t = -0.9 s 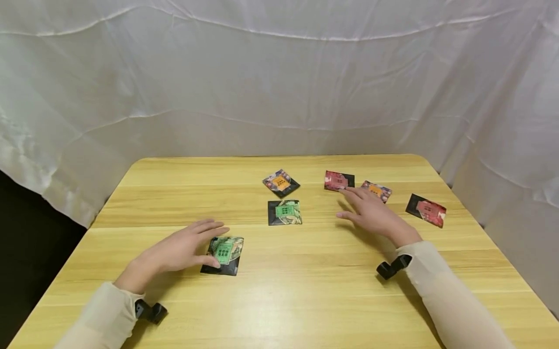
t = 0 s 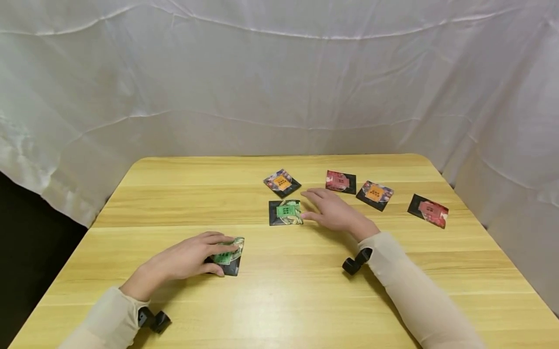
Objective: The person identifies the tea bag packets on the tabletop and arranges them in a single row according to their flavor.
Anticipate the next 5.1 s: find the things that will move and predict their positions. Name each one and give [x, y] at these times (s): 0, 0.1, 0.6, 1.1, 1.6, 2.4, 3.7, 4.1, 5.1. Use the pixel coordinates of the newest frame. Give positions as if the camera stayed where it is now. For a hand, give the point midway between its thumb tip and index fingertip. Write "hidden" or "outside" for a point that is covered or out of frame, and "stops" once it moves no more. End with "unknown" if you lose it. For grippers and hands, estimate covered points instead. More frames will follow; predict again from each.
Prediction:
green tea bag packet: [223, 256] [222, 255] [223, 248] [218, 232] [214, 218] [208, 210] stops
green tea bag packet: [286, 212] [286, 212] [286, 212] [286, 212] [286, 212] [286, 212] [284, 214] [282, 214] [265, 214]
left hand: [233, 259] [233, 259] [232, 249] [227, 234] [222, 220] [216, 212] [215, 211] unknown
right hand: [304, 203] [300, 204] [288, 208] [285, 214] [285, 214] [286, 215] [282, 214] [279, 216] [260, 219]

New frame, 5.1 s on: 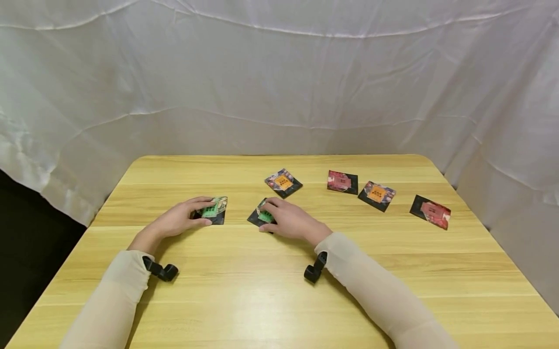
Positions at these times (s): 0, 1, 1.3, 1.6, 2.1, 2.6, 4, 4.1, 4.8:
green tea bag packet: [266, 214] [247, 213] [242, 213] stops
right hand: [261, 219] [242, 217] [236, 217] [233, 215] [232, 215] [232, 215] [271, 187] [273, 187] [277, 187]

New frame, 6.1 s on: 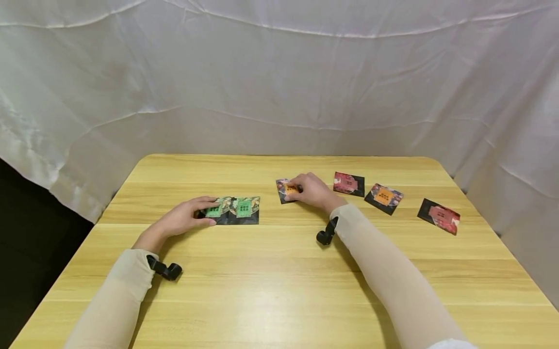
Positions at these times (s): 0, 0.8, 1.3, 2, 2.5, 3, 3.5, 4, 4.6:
orange tea bag packet: [292, 190] [291, 198] [289, 203] [285, 211] stops
right hand: [287, 191] [286, 199] [284, 204] [279, 210] [277, 211] [281, 206] [306, 205] [335, 200] [365, 193]

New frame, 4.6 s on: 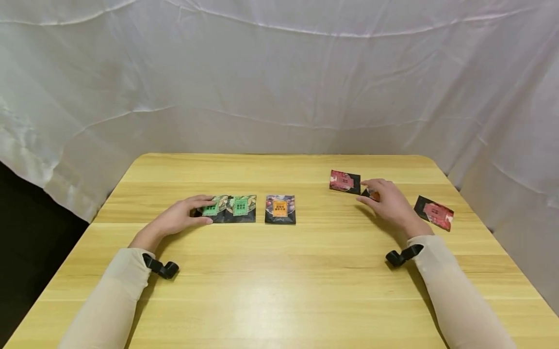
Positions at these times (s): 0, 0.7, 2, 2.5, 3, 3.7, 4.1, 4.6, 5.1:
orange tea bag packet: [376, 195] [379, 195] [379, 197] [378, 202] [373, 206] [362, 212] [352, 214] [338, 214] [326, 212]
right hand: [361, 191] [374, 190] [374, 193] [372, 197] [366, 203] [354, 211] [344, 213] [330, 214] [319, 213]

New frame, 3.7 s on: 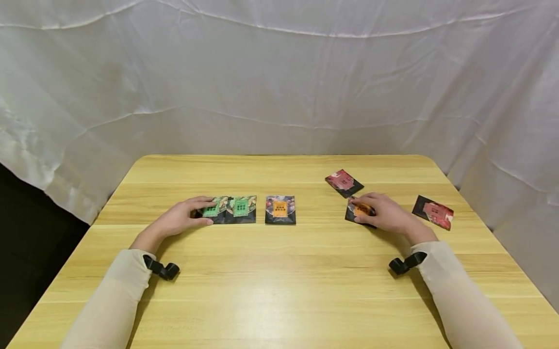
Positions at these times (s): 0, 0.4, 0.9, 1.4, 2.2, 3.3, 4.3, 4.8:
orange tea bag packet: [362, 211] [352, 214] [338, 214] [326, 212] [312, 211] hidden [309, 210] [310, 211]
right hand: [354, 211] [344, 213] [330, 214] [319, 213] [305, 211] unknown

